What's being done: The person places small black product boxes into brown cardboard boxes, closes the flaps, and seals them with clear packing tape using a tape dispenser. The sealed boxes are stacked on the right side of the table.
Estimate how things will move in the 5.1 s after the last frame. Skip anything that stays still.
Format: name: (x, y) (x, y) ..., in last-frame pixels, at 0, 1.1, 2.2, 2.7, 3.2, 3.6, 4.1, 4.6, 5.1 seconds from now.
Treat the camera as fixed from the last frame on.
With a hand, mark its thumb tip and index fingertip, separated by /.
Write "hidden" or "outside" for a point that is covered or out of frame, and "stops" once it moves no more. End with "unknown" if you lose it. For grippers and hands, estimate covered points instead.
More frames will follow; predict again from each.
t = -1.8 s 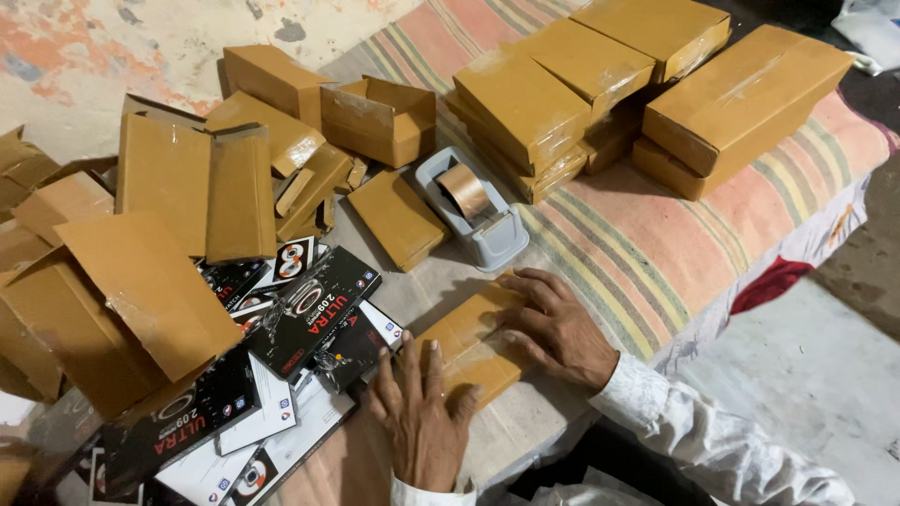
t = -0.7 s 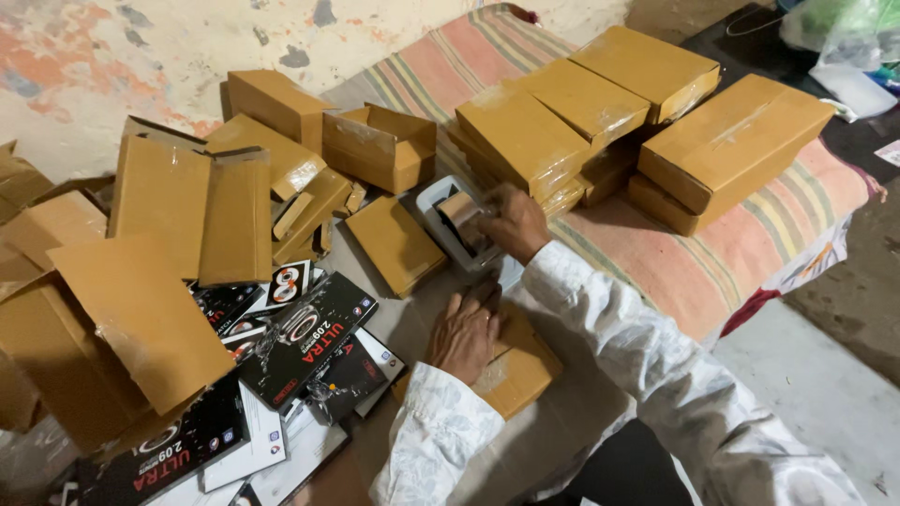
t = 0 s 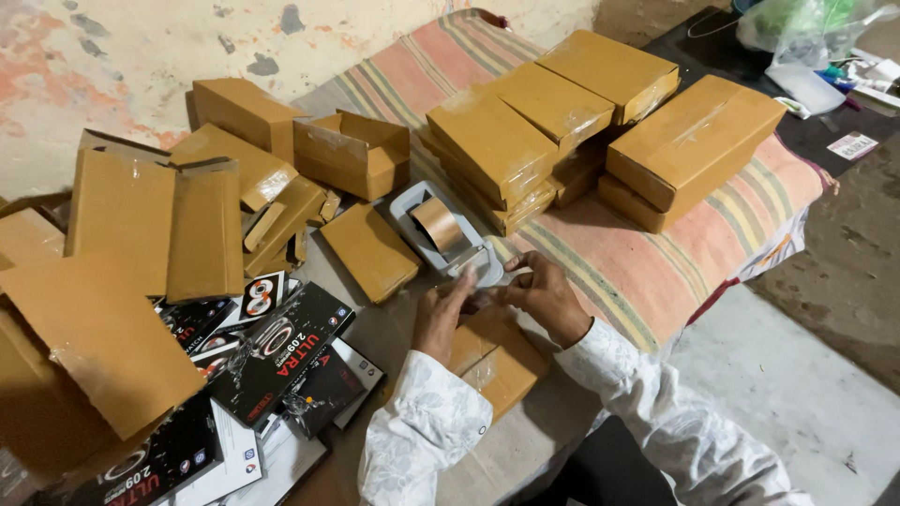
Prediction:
brown cardboard box with taped seam: (485, 365) (470, 358) (455, 371) (473, 358) (464, 373) (441, 373) (430, 360) (436, 371) (442, 352)
left hand: (464, 289)/(473, 270) (466, 365)/(457, 339) (459, 407)/(387, 393) (452, 389)/(419, 349) (477, 447)/(424, 356) (440, 433)/(407, 378) (418, 371)/(385, 344) (423, 364)/(397, 338) (404, 351)/(388, 331)
right hand: (498, 289)/(509, 268) (491, 327)/(469, 299) (456, 418)/(434, 349) (450, 469)/(422, 385) (514, 399)/(513, 307) (500, 396)/(489, 328) (446, 350)/(448, 304) (427, 339)/(435, 309) (486, 313)/(488, 280)

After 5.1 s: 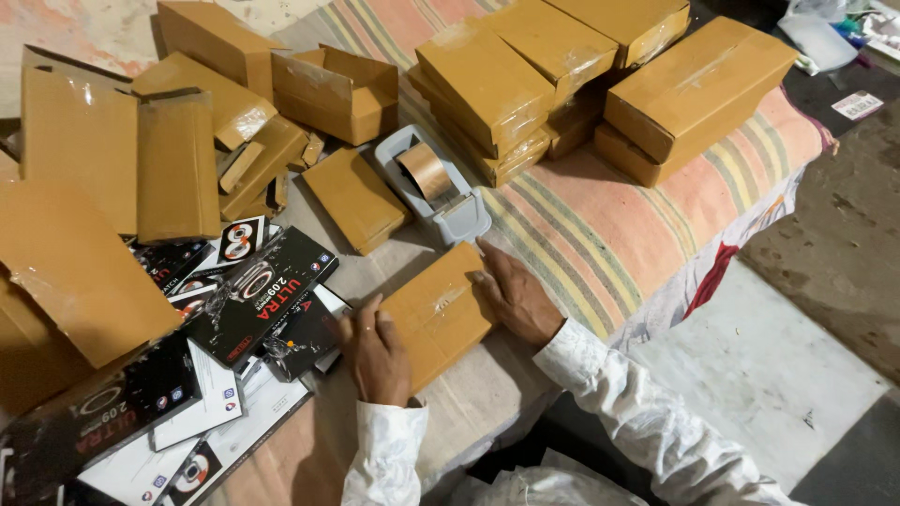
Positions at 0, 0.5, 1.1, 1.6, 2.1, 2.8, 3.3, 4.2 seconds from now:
brown cardboard box with taped seam: (433, 316) (437, 313) (513, 352) (434, 394) (386, 360) (529, 281) (559, 200) (559, 185)
left hand: (395, 313)/(379, 293) (485, 356)/(450, 268) (568, 396)/(466, 293) (434, 401)/(439, 352) (359, 391)/(367, 342) (507, 281)/(526, 255) (584, 237)/(585, 157) (383, 381)/(381, 384)
right hand: (478, 276)/(481, 243) (490, 281)/(486, 249) (562, 280)/(497, 241) (475, 413)/(435, 298) (516, 484)/(479, 418) (617, 359)/(575, 288) (590, 366)/(569, 350) (468, 366)/(465, 346)

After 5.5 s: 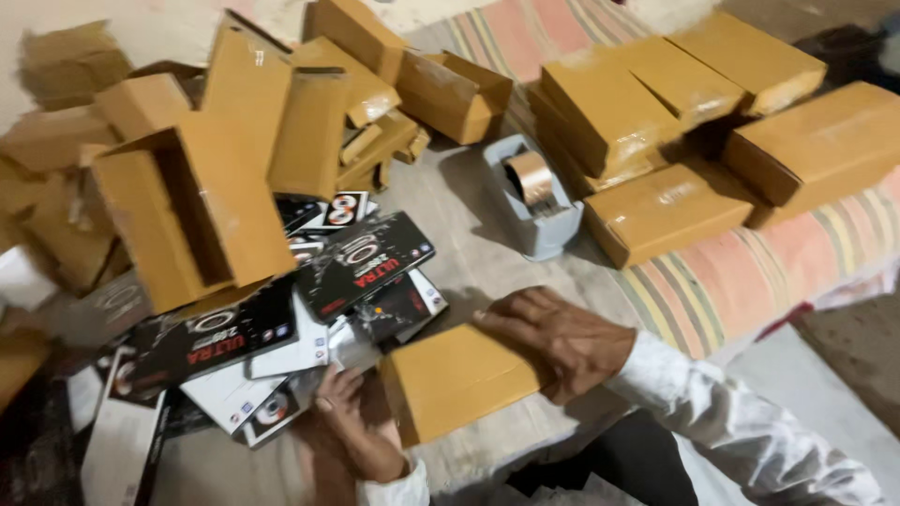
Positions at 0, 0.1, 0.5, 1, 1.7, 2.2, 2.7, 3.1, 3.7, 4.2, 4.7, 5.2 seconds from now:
brown cardboard box with end flap: (464, 377) (456, 396) (454, 387) (497, 350) (473, 443) (508, 420) (501, 482) (427, 499) (478, 380) (462, 388) (462, 385) (476, 378)
black ULTRA smart watch box: (364, 263) (364, 263) (364, 263) (364, 263) (364, 263) (364, 263) (364, 263) (370, 269) (568, 225) (582, 329) (575, 332) (469, 384)
left hand: (328, 401)/(348, 366) (396, 407)/(354, 362) (496, 415)/(454, 329) (494, 441)/(398, 398) (453, 427)/(441, 409) (500, 432)/(441, 402) (458, 457)/(459, 425) (397, 474)/(406, 445) (445, 384)/(447, 363) (484, 349)/(486, 346) (480, 340)/(493, 330) (436, 343)/(455, 331)
right hand: (546, 392)/(478, 316) (540, 402)/(468, 331) (521, 373)/(516, 296) (571, 339)/(552, 318) (524, 410)/(492, 402) (537, 383)/(522, 353) (548, 380)/(524, 430) (425, 274)/(442, 250) (639, 229)/(625, 210) (666, 324)/(661, 295) (659, 327)/(662, 291) (511, 431)/(503, 361)

